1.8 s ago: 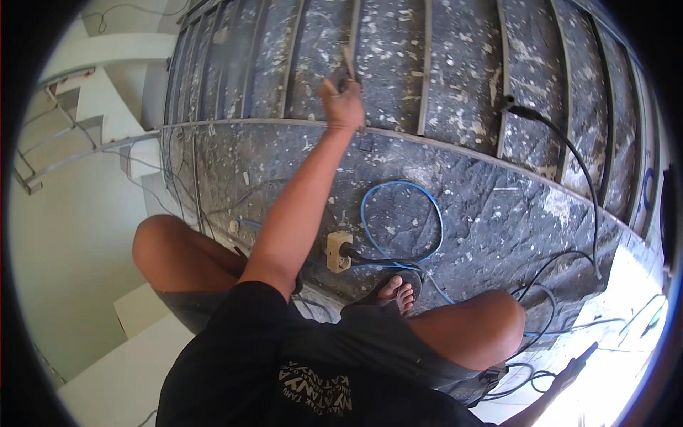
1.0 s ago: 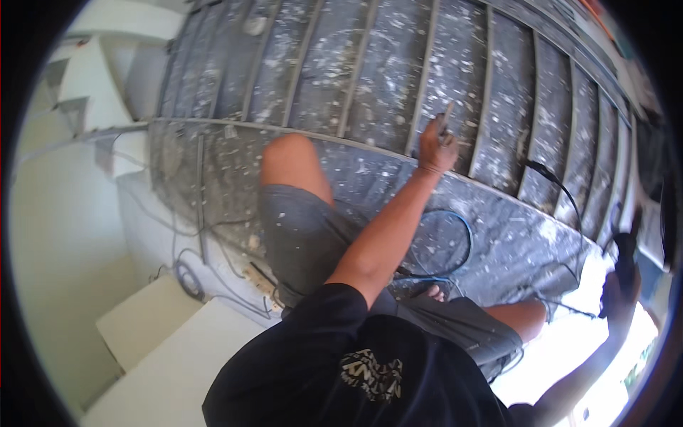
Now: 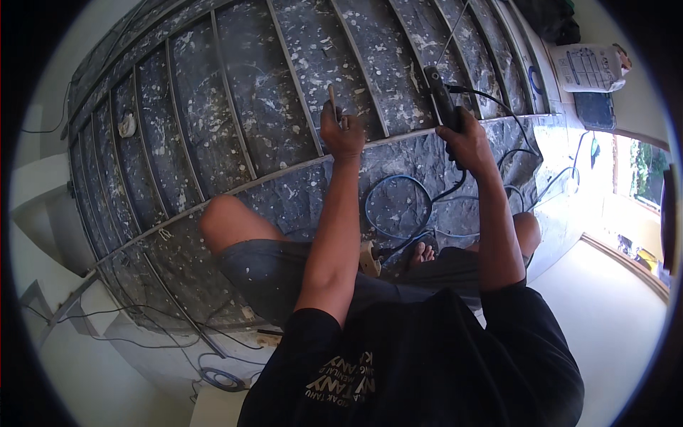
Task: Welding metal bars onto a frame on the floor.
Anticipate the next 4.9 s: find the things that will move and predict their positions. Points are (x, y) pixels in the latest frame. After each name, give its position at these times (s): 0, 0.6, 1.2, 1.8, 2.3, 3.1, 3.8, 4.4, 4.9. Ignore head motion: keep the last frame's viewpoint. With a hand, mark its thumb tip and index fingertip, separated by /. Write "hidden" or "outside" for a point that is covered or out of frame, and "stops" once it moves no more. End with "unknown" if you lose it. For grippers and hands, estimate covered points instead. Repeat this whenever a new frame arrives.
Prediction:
metal locking pliers: (335, 108) (332, 111) (330, 111) (331, 111) (330, 109) (329, 105) (330, 92) (352, 129) (333, 143)
black welding electrode holder with rod and cable: (443, 107) (395, 81) (418, 86) (434, 133) (468, 171) (459, 167) stops
left hand: (341, 115)/(338, 103) (337, 115)/(331, 102) (336, 116)/(328, 103) (336, 113)/(329, 102) (336, 114)/(329, 105) (359, 114)/(340, 99) (272, 251)/(256, 231) (373, 114)/(351, 94) (320, 143)/(314, 128)
right hand: (440, 127)/(448, 124) (400, 88)/(402, 87) (424, 111)/(433, 99) (411, 160)/(426, 159) (457, 162)/(456, 174) (313, 99)/(327, 85) (321, 94)/(330, 87) (302, 105)/(303, 103) (303, 87)/(303, 86)

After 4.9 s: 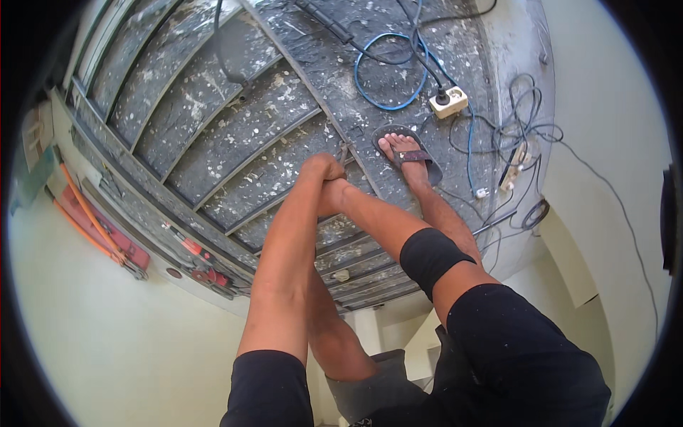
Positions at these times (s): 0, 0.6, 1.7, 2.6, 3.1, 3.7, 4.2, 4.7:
metal locking pliers: (340, 162) (342, 158) (323, 148) (320, 151) (319, 157) (324, 156) (321, 153) (321, 151)
left hand: (346, 181)/(331, 178) (341, 176)/(329, 171) (309, 149)/(303, 150) (320, 160)/(308, 161) (311, 175)/(307, 174) (308, 165)/(301, 169) (308, 161)/(297, 156) (306, 161)/(298, 152)
right hand: (308, 212)/(303, 204) (295, 194)/(296, 190) (323, 167)/(300, 161) (293, 175)/(296, 168) (300, 180)/(294, 181) (324, 173)/(314, 174) (306, 174)/(304, 164) (306, 171)/(300, 164)

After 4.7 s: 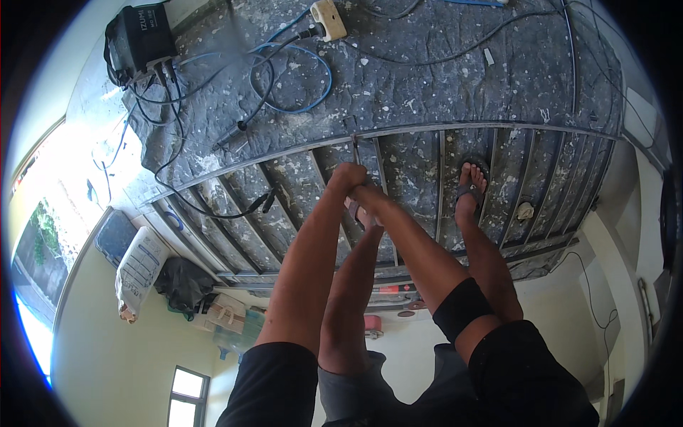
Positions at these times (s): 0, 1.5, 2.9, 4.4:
black welding electrode holder with rod and cable: (232, 133) (232, 133) (232, 133) (535, 181)
right hand: (347, 196)/(350, 190) (347, 201)/(355, 189) (359, 203)/(364, 197) (531, 180)/(520, 184)

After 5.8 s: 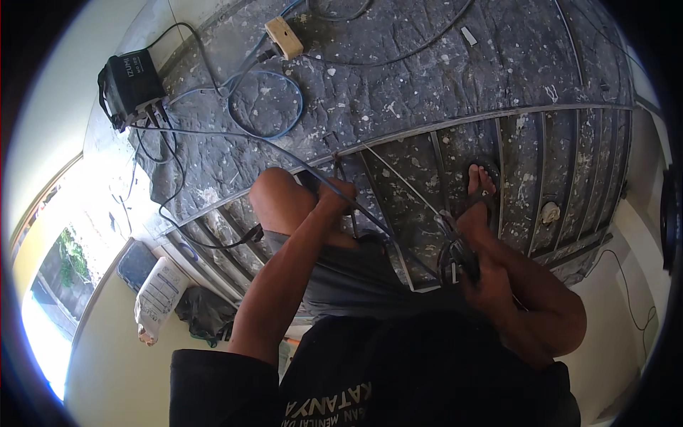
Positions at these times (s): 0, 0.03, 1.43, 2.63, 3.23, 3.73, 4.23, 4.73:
black welding electrode holder with rod and cable: (459, 250) (458, 251) (442, 257) (435, 257) (435, 257) (432, 255) (436, 259) (436, 260)
right hand: (463, 269)/(473, 260) (461, 270)/(471, 262) (444, 274)/(455, 259) (439, 279)/(450, 264) stops

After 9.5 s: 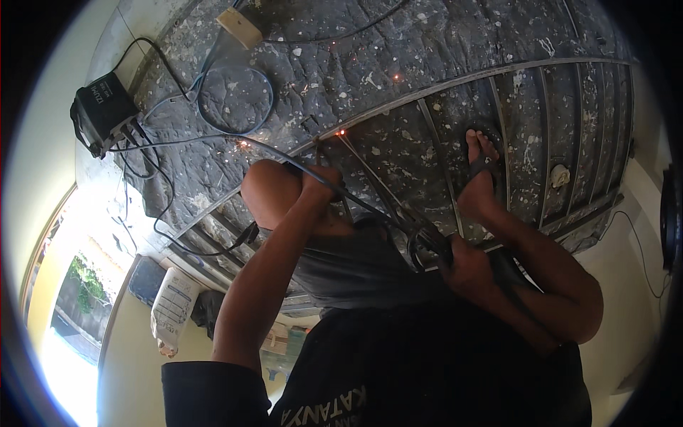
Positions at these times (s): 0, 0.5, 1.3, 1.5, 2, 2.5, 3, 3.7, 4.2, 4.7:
left hand: (339, 190)/(329, 186) (337, 190)/(327, 188) (337, 189)/(332, 188) (335, 187)/(328, 185) (338, 173)/(337, 179) (338, 186)/(328, 184) (341, 188)/(334, 187) (339, 182)/(337, 179) (337, 175)/(327, 168) (332, 170)/(334, 174)

